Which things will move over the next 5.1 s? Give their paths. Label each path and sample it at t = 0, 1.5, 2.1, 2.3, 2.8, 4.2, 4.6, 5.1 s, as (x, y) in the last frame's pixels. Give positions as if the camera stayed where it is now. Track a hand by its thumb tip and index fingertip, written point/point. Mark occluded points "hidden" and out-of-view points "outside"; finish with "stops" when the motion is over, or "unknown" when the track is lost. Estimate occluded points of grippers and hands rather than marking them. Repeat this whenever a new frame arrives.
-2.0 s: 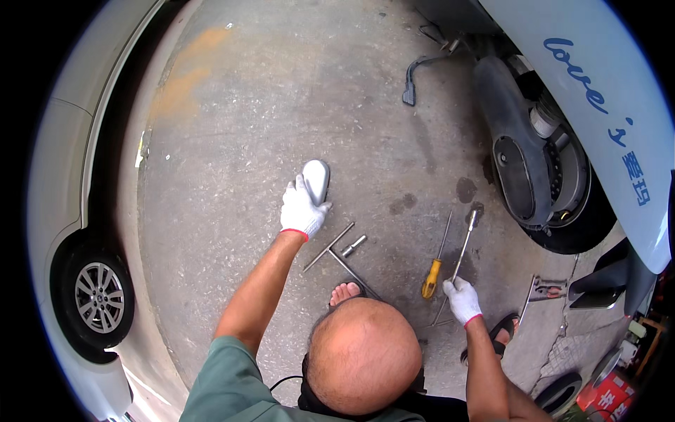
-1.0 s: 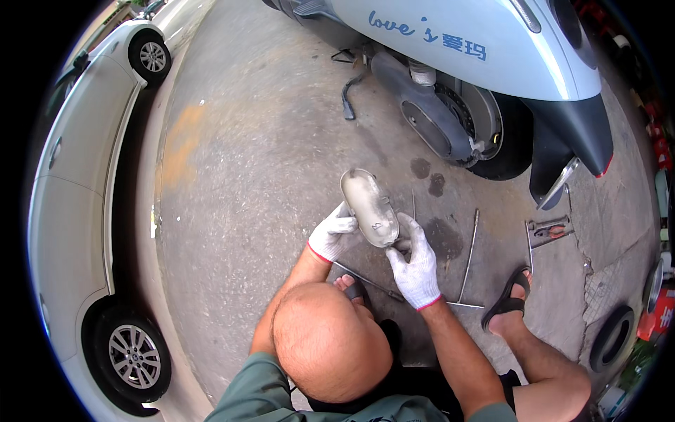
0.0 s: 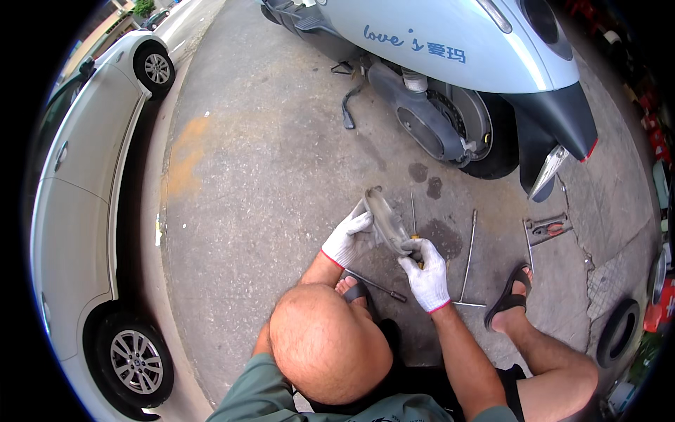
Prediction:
silver oval cover: (387, 220) (400, 227) (411, 215) (416, 198) (415, 144) (418, 136) stops
left hand: (369, 214)/(383, 195) (366, 205)/(379, 209) (385, 200)/(387, 195) (400, 183)/(392, 177) (412, 129)/(395, 118) (413, 121)/(394, 118) stops
right hand: (403, 259)/(407, 246) (436, 241)/(427, 244) (435, 238)/(437, 230) (437, 226)/(441, 216) (430, 178)/(431, 169) (445, 175)/(467, 150) (440, 165)/(466, 133) (430, 156)/(462, 131)

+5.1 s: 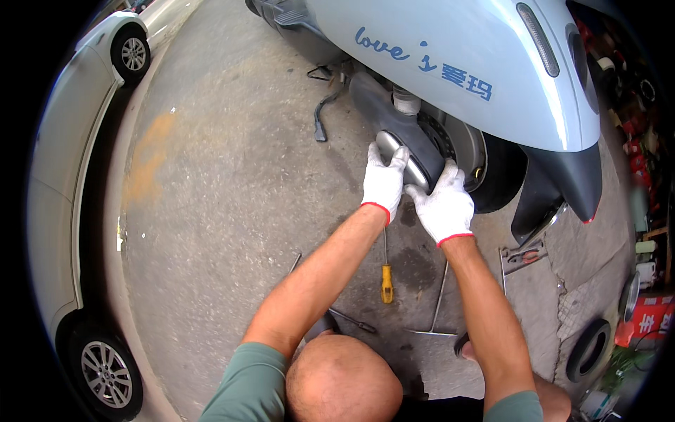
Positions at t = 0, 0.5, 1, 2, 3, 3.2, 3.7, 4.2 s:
silver oval cover: (404, 161) (411, 161) (411, 163) (411, 160) (416, 171) (418, 171) (411, 167) (412, 168)
left hand: (404, 149)/(374, 144) (389, 144)/(384, 145) (377, 139)/(404, 136) (384, 140)/(403, 135) (392, 157)/(406, 157) (393, 156)/(407, 154) (383, 147)/(409, 147) (396, 150)/(408, 146)
right hand: (414, 189)/(453, 162) (424, 185)/(459, 165) (423, 188)/(457, 166) (405, 157)/(437, 128) (414, 175)/(447, 143) (419, 177)/(450, 146) (407, 164)/(437, 138) (409, 157)/(436, 131)

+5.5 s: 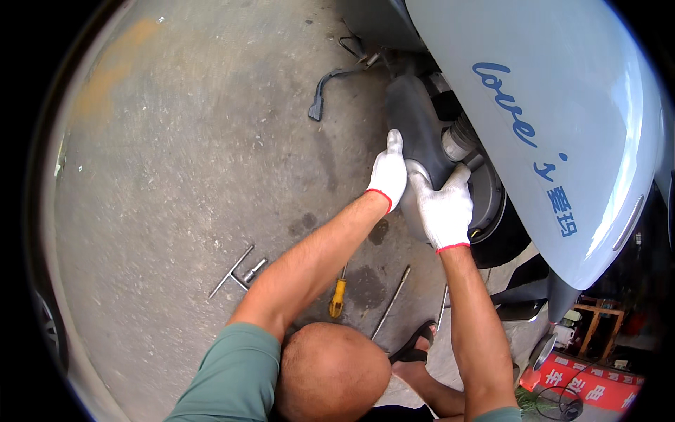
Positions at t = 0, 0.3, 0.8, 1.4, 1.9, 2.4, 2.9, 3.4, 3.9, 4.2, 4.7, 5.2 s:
silver oval cover: (416, 196) (418, 200) (410, 198) (404, 196) (377, 229) (356, 254) (345, 248) (348, 253) (353, 252) (357, 251) (383, 220) (393, 202)
left hand: (391, 131)/(400, 151) (425, 162)/(390, 156) (425, 175)/(381, 154) (409, 138)/(400, 144) (358, 177)/(365, 167) (330, 198)/(362, 197) (315, 193)/(356, 196) (316, 195)/(358, 195) (321, 195)/(365, 198) (324, 195)/(366, 198) (364, 171)/(382, 172) (384, 153)/(389, 150)
right hand: (416, 170)/(457, 168) (451, 210)/(463, 190) (436, 242)/(461, 220) (411, 247)/(419, 232) (382, 271)/(394, 258) (358, 300)/(366, 285) (369, 306)/(385, 288) (365, 302)/(381, 281) (366, 300)/(384, 279) (364, 301)/(386, 278) (379, 262)/(402, 244) (394, 236)/(402, 221)

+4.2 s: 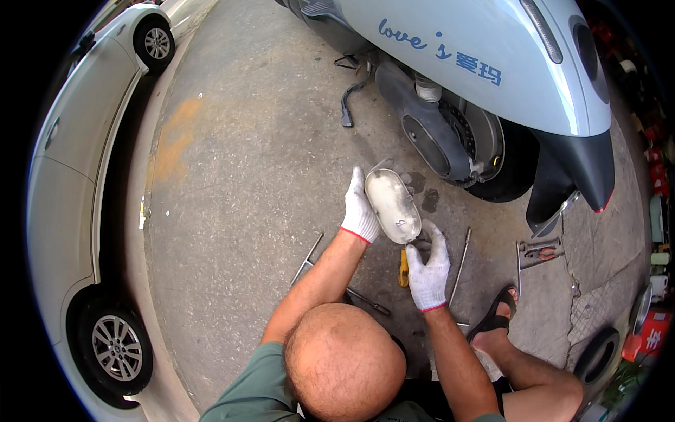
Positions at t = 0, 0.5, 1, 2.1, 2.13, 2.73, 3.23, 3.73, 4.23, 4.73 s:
silver oval cover: (393, 206) (409, 176) (414, 160) (423, 150) (424, 149) (424, 144) (423, 142) (423, 147) (441, 156) (440, 153)
left hand: (355, 169)/(391, 164) (377, 142)/(397, 140) (388, 124)/(398, 123) (424, 139)/(396, 132) (425, 139)/(396, 131) (427, 138)/(398, 132) (416, 144)/(396, 137) (394, 130)/(416, 132) (408, 124)/(429, 132) (410, 128)/(432, 135)
right hand: (411, 250)/(426, 224) (416, 211)/(435, 194) (424, 187)/(431, 176) (434, 179)/(434, 179) (435, 179)/(434, 179) (437, 169)/(463, 135) (425, 156)/(455, 130) (429, 159)/(454, 133) (442, 165)/(468, 134) (429, 143)/(462, 120)

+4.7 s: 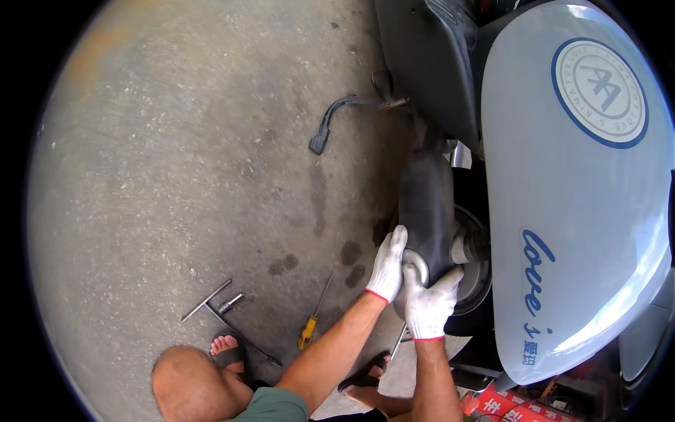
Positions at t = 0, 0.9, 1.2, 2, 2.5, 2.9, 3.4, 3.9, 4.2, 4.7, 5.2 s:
silver oval cover: (412, 279) (406, 261) (404, 264) (410, 262) (407, 259) (407, 266) (407, 270) (409, 271) (409, 273) (410, 266) (416, 269)
left hand: (398, 228)/(408, 236) (387, 249)/(396, 243) (387, 250)/(396, 242) (386, 240)/(400, 235) (384, 241)/(398, 235) (385, 253)/(399, 244) (394, 267)/(409, 260) (421, 248)/(411, 219) (423, 249)/(413, 223) (397, 250)/(397, 234) (398, 276)/(413, 264)
right hand: (411, 267)/(454, 263) (414, 285)/(445, 265) (416, 282)/(440, 264) (405, 301)/(450, 274) (408, 297)/(449, 274) (419, 282)/(450, 265) (416, 261)/(445, 258) (425, 262)/(436, 244) (425, 262)/(436, 245) (415, 273)/(448, 253) (405, 298)/(456, 273)

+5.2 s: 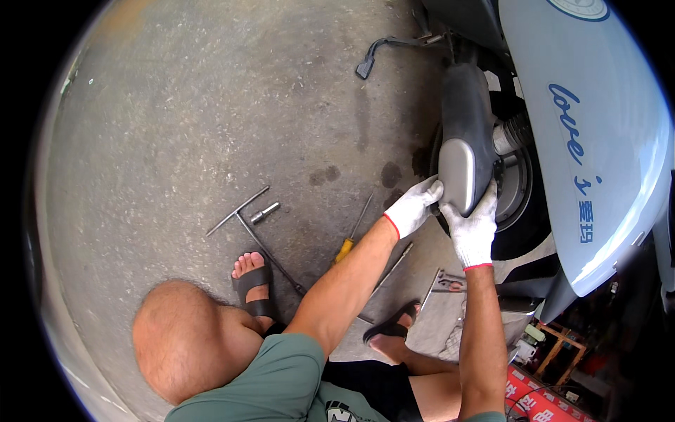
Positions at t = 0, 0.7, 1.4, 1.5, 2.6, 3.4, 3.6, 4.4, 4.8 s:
shiny T-handle socket wrench: (387, 275) (387, 275) (387, 275) (387, 275) (377, 274) (366, 274) (357, 269) (379, 302) (388, 305)
dark T-handle socket wrench: (270, 256) (270, 256) (270, 256) (270, 256) (325, 266) (356, 289) (348, 288) (365, 306) (373, 309)
yellow-handled screwdriver: (349, 241) (349, 241) (349, 240) (344, 235) (370, 282) (356, 282) (343, 280) (358, 311) (359, 315)
short chrome socket: (265, 213) (265, 213) (296, 196) (261, 195) (331, 218) hidden hidden hidden hidden
left hand: (441, 179)/(452, 177) (473, 165)/(441, 129) (296, 188)/(285, 171) (263, 199)/(252, 181) (327, 219)/(321, 213) (361, 265)/(358, 250) (357, 265)/(345, 257) (380, 300)/(373, 293) (386, 305)/(378, 298)
right hand: (448, 203)/(495, 179) (448, 236)/(483, 212) (334, 259)/(348, 245) (321, 254)/(330, 242) (358, 283)/(363, 278) (341, 280)/(348, 271) (341, 289)/(346, 278) (462, 401)/(464, 394) (429, 392)/(429, 387)

